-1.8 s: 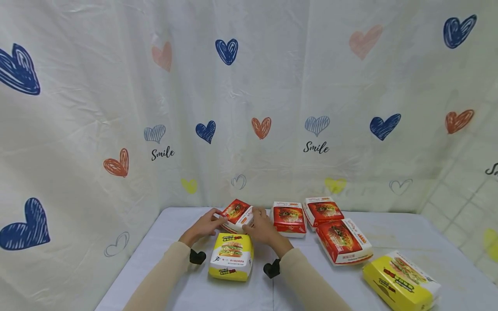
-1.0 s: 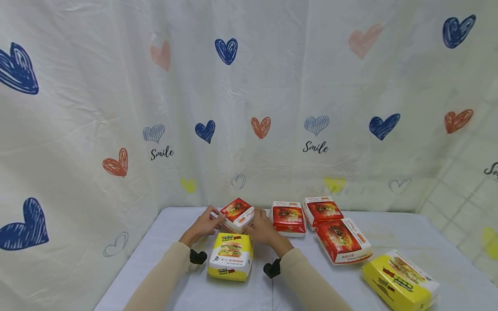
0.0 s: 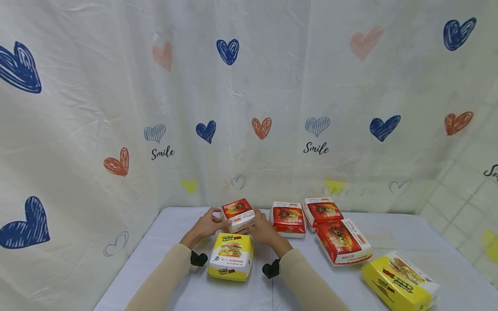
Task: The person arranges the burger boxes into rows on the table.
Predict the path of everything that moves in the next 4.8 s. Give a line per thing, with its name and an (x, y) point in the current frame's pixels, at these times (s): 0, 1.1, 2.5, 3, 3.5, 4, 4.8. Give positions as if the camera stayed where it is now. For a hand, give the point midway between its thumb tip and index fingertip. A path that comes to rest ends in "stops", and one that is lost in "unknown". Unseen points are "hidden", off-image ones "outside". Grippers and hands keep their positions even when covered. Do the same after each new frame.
left hand: (232, 217) (234, 216) (233, 215) (231, 214) (227, 210) (264, 193) (287, 213)
right hand: (256, 218) (260, 219) (260, 223) (259, 224) (271, 225) (300, 204) (304, 210)

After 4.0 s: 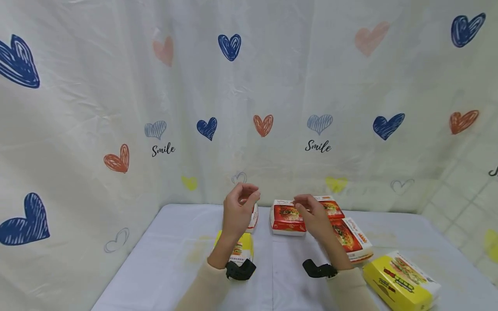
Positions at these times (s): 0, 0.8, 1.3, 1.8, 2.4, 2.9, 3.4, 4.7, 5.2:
left hand: (265, 192) (288, 211) (285, 214) stops
right hand: (301, 202) (305, 208) (305, 214) (308, 216) (311, 216) (311, 218) (311, 214) (309, 217) (308, 219)

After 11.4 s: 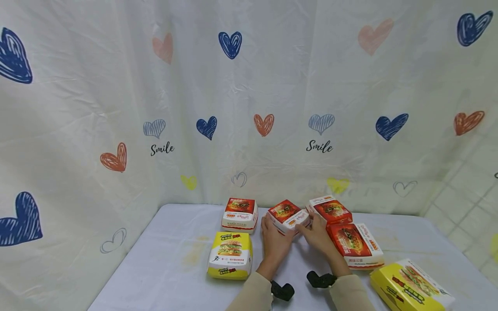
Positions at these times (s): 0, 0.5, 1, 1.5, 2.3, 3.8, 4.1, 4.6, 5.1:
left hand: (287, 221) (286, 219) (285, 220) (284, 220) (283, 220) (317, 222) (332, 241) (342, 248) (338, 247)
right hand: (311, 220) (312, 220) (311, 221) (311, 222) (311, 223) (349, 211) (363, 220) (370, 232) (362, 235)

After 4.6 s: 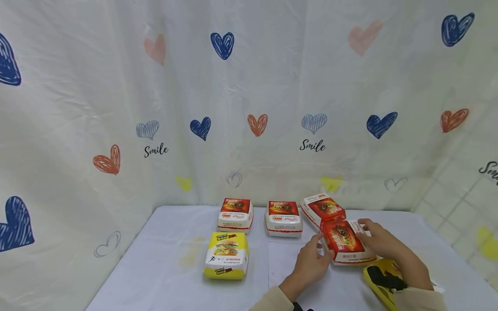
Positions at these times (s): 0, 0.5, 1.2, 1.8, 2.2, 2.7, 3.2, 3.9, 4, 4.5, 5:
red and white burger box: (347, 241) (342, 245) (322, 251) (309, 256) (307, 257) (305, 258) stops
left hand: (337, 244) (333, 243) (313, 248) (299, 251) (300, 252) (302, 255) (298, 253) (292, 249) (291, 250) (290, 248) (292, 252)
right hand: (363, 228) (356, 231) (333, 235) (321, 241) (322, 242) (322, 243) (322, 245) (325, 250) stops

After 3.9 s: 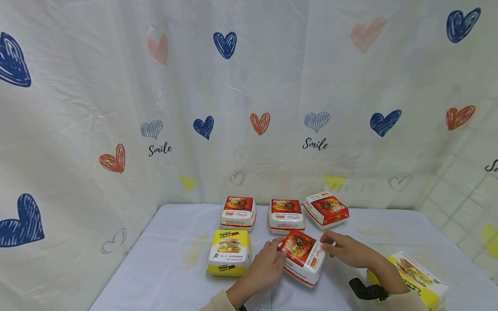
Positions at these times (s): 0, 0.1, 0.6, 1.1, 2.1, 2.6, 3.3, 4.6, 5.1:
left hand: (294, 247) (293, 248) (292, 246) (294, 250) (291, 259) (291, 255) stops
right hand: (327, 248) (328, 249) (328, 250) (327, 247) (323, 248) (322, 249) (321, 250) (316, 249) (314, 250)

